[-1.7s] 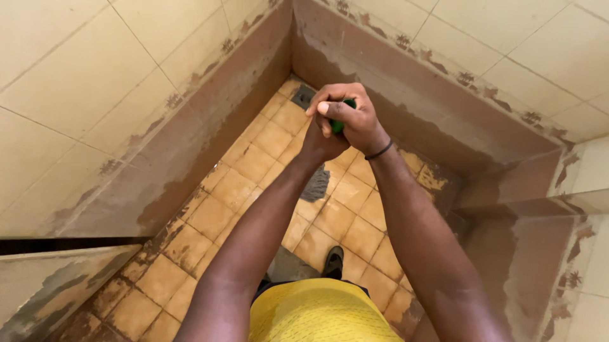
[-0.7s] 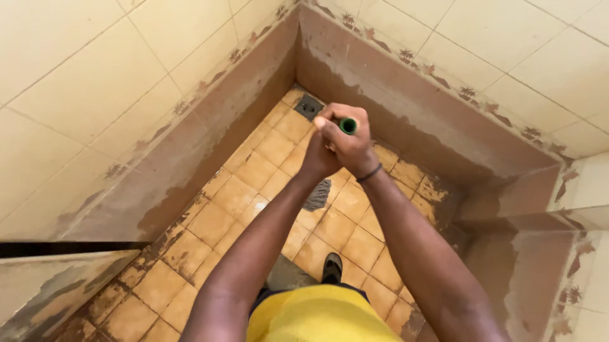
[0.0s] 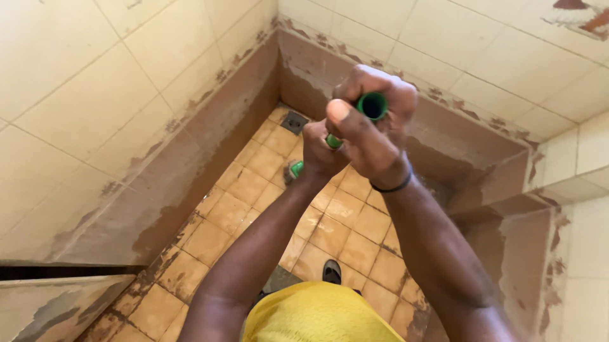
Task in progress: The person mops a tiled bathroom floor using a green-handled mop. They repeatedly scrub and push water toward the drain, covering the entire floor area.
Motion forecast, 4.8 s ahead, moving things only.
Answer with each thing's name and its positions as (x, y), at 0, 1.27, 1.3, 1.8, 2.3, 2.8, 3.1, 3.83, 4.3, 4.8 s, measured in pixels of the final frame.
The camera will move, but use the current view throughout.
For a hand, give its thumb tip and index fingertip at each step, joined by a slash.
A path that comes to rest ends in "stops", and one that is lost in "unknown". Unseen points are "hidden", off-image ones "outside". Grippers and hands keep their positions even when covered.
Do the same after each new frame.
green-handled mop with gray strings: (325, 145) (350, 163) (350, 161) (340, 162) (340, 159) (331, 142) (331, 135) (324, 148) (321, 165) (354, 159)
left hand: (354, 130)/(344, 134) (374, 153)/(365, 152) (372, 152)/(365, 146) (372, 152)/(365, 143) (367, 156)/(365, 137) (363, 153)/(354, 150) (363, 152)/(355, 147) (348, 148)/(341, 142) (351, 154)/(342, 144) (389, 152)/(382, 136)
right hand: (339, 103)/(347, 112) (359, 116)/(359, 120) (356, 121)/(355, 122) (346, 123)/(338, 121) (354, 107)/(348, 126) (352, 98)/(349, 116) (356, 93)/(353, 112) (328, 107)/(330, 117) (323, 127)/(323, 145) (358, 120)/(362, 135)

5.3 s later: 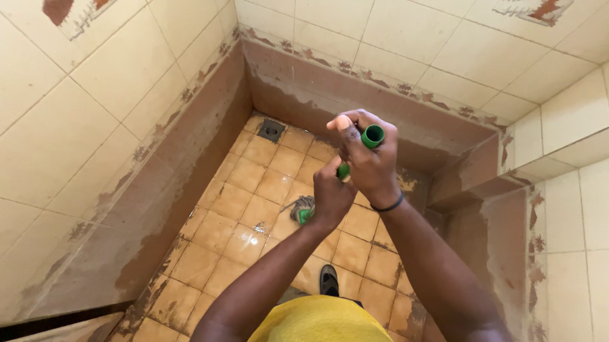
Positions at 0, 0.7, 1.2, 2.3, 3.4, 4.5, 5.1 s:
green-handled mop with gray strings: (338, 177) (352, 173) (357, 171) (357, 165) (364, 151) (352, 167) (391, 176)
left hand: (359, 165)/(353, 166) (372, 164)/(364, 160) (382, 169)/(373, 171) (377, 163)/(370, 166) (376, 168)/(371, 171) (365, 159)/(355, 167) (405, 179)/(378, 189)
right hand: (338, 121)/(331, 130) (375, 111)/(366, 109) (385, 124)/(371, 125) (380, 103)/(373, 100) (384, 104)/(387, 108) (387, 100)/(386, 109) (466, 89)/(457, 102)

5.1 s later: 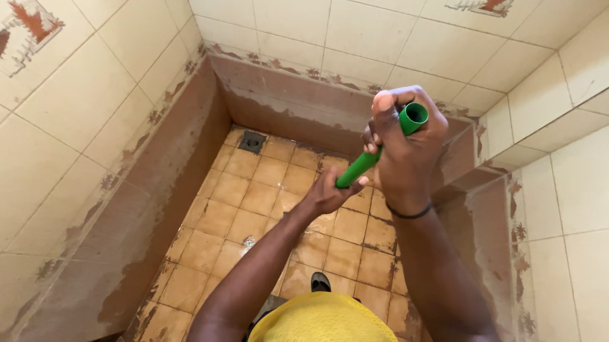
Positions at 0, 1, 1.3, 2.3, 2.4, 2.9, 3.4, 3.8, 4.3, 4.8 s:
green-handled mop with gray strings: (343, 183) (352, 191) (343, 183) (311, 178) (304, 184) (265, 211) (229, 199) (250, 191) (378, 207) (382, 199)
left hand: (367, 182)/(344, 193) (371, 183)/(360, 189) (364, 186)/(349, 195) (332, 188)/(322, 193) (326, 190)/(317, 195) (277, 188)/(285, 186) (266, 173)/(256, 182) (282, 164)/(262, 184) (403, 195)/(385, 209) (411, 195)/(403, 196)
right hand: (380, 100)/(379, 111) (383, 122)/(381, 137) (350, 143)/(342, 149) (313, 134)/(318, 136) (301, 141)/(306, 145) (217, 193)/(234, 200) (171, 175)/(196, 187) (290, 170)/(291, 180) (460, 179)/(459, 179) (368, 199)/(374, 195)

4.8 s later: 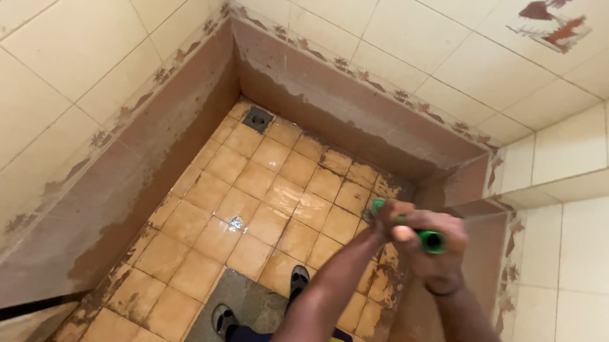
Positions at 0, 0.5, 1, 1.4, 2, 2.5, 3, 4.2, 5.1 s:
green-handled mop with gray strings: (399, 220) (206, 259) (213, 263) (374, 259) (350, 308) outside outside (281, 279) outside
left hand: (422, 218)/(412, 217) (220, 261)/(222, 247) (246, 247)/(230, 253) (407, 247)/(390, 252) (361, 292)/(352, 295) outside (276, 301)/(272, 307) (256, 289)/(260, 291) outside
right hand: (401, 228)/(406, 223) (136, 337)/(162, 329) (262, 288)/(265, 286) (449, 284)/(439, 297) outside outside outside (288, 268)/(284, 251) outside

